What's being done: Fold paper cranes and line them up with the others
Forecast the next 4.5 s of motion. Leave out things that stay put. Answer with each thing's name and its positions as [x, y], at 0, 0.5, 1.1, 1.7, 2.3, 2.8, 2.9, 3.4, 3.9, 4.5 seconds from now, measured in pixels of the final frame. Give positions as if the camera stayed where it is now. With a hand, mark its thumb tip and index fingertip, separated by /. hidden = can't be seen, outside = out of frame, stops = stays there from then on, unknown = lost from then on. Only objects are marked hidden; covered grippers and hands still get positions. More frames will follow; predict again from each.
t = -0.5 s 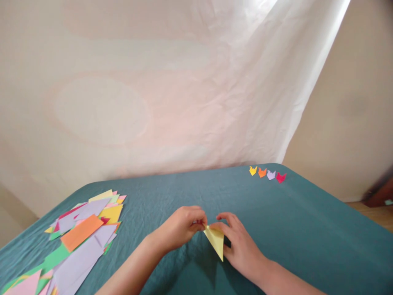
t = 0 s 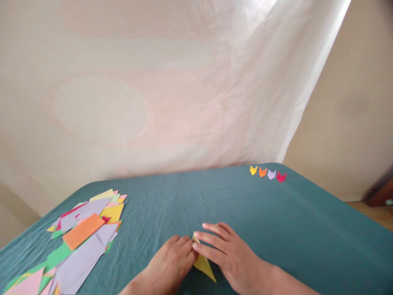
pale yellow origami paper: [203, 263] [207, 244] [204, 237] [203, 237] [206, 237] [203, 241] [203, 241] [204, 238] [204, 234] [204, 235]
left hand: [189, 260]/[196, 260] [197, 252]/[200, 254] [194, 239]/[191, 245] [183, 249]/[191, 243] [196, 243]/[201, 248] [196, 251]/[200, 256] [196, 249]/[202, 254] [193, 249]/[190, 250] [194, 235]/[191, 242] [193, 236]/[190, 243]
right hand: [215, 256]/[196, 246] [219, 243]/[216, 246] [219, 233]/[213, 227] [220, 239]/[222, 247] [217, 252]/[208, 236] [212, 251]/[209, 256] [210, 252]/[209, 255] [216, 241]/[221, 250] [217, 233]/[220, 240] [218, 233]/[220, 240]

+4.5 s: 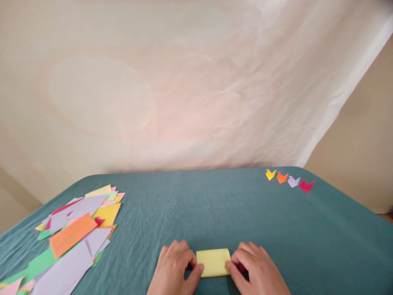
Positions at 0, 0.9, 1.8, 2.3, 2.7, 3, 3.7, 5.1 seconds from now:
pale yellow origami paper: [214, 262] [213, 259] [213, 259] [213, 259] [213, 258] [213, 259] [213, 259] [218, 276]
left hand: [200, 265]/[195, 274] [199, 259]/[194, 270] [198, 257]/[195, 270] [198, 257]/[195, 269] [198, 257]/[194, 270] [198, 257]/[194, 270] [198, 258]/[194, 270] outside
right hand: [232, 261]/[236, 272] [232, 256]/[237, 268] [232, 256]/[237, 268] [232, 255]/[236, 267] [233, 255]/[237, 267] [233, 255]/[237, 267] [233, 256]/[237, 267] outside

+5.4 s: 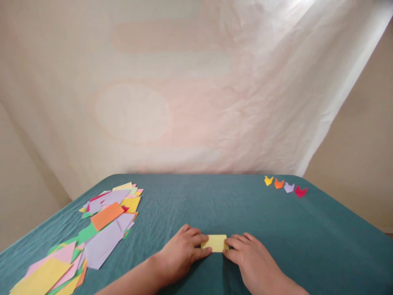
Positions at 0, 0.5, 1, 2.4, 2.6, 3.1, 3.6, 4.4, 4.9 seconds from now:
left hand: [203, 257]/[215, 253] [193, 252]/[204, 258] [208, 244]/[222, 238] [207, 259]/[216, 252] [207, 254]/[211, 255] [206, 240]/[204, 248] stops
right hand: [231, 254]/[224, 260] [242, 245]/[233, 255] [235, 236]/[225, 236] [235, 248]/[227, 251] [231, 250]/[228, 253] [229, 240]/[233, 248] stops

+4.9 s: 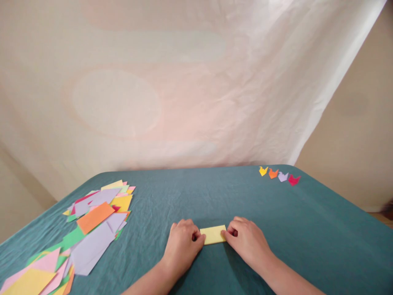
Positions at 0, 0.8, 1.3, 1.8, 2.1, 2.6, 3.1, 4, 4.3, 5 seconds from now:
pale yellow origami paper: [213, 234] [214, 235] [212, 235] [214, 234] [214, 234] [214, 233] [214, 234] [215, 200] [216, 201] [218, 209]
left hand: [202, 234]/[199, 244] [204, 235]/[212, 230] [205, 240]/[214, 237] [205, 246]/[215, 235] [206, 250]/[214, 241] [221, 280]/[219, 240] [207, 257]/[206, 250] [211, 201]/[210, 196] [215, 203]/[216, 203] [214, 202]/[217, 203]
right hand: [227, 230]/[232, 240] [226, 230]/[220, 226] [222, 240]/[217, 244] [223, 249]/[215, 244] [224, 257]/[212, 243] [227, 255]/[219, 246] [237, 240]/[232, 249] [218, 205]/[222, 208] [220, 200]/[219, 202] [220, 204]/[219, 207]

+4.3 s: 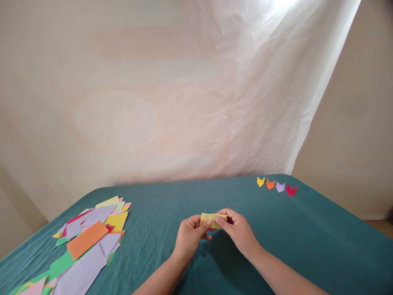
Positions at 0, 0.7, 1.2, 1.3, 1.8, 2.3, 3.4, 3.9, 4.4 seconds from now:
pale yellow origami paper: [213, 220] [215, 228] [213, 222] [212, 221] [213, 221] [210, 218] [212, 230] [212, 229] [210, 232]
left hand: [212, 222]/[214, 221] [211, 222]/[215, 222] [206, 218]/[208, 217] [206, 217]/[208, 217] [213, 226]/[213, 227] [207, 222]/[204, 228] [205, 220]/[203, 224] [205, 221]/[204, 223] [211, 232]/[207, 215]
right hand: [217, 219]/[216, 221] [218, 222]/[216, 225] [221, 216]/[219, 218] [216, 224]/[213, 221] [215, 227]/[213, 228] [218, 223]/[220, 230] [218, 224]/[210, 226] [215, 228]/[209, 225] [217, 227]/[217, 230]

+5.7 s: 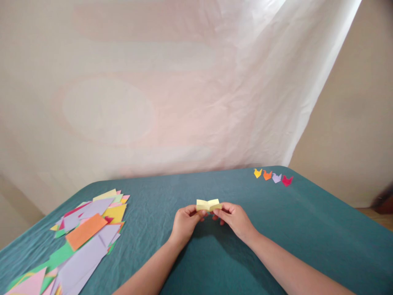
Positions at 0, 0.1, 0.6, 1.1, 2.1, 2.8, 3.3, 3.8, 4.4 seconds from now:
left hand: [207, 212]/[208, 211] [207, 211]/[207, 212] [211, 213]/[207, 212] [213, 215]/[212, 210] [202, 206]/[200, 206] [203, 212]/[206, 213] [200, 218]/[211, 215] [200, 209]/[203, 207] [205, 209]/[203, 213]
right hand: [215, 211]/[212, 212] [215, 209]/[213, 213] [212, 212]/[213, 209] [213, 213]/[214, 210] [218, 207]/[219, 212] [221, 211]/[213, 204] [223, 216]/[210, 213] [219, 209]/[214, 206] [219, 206]/[218, 207]

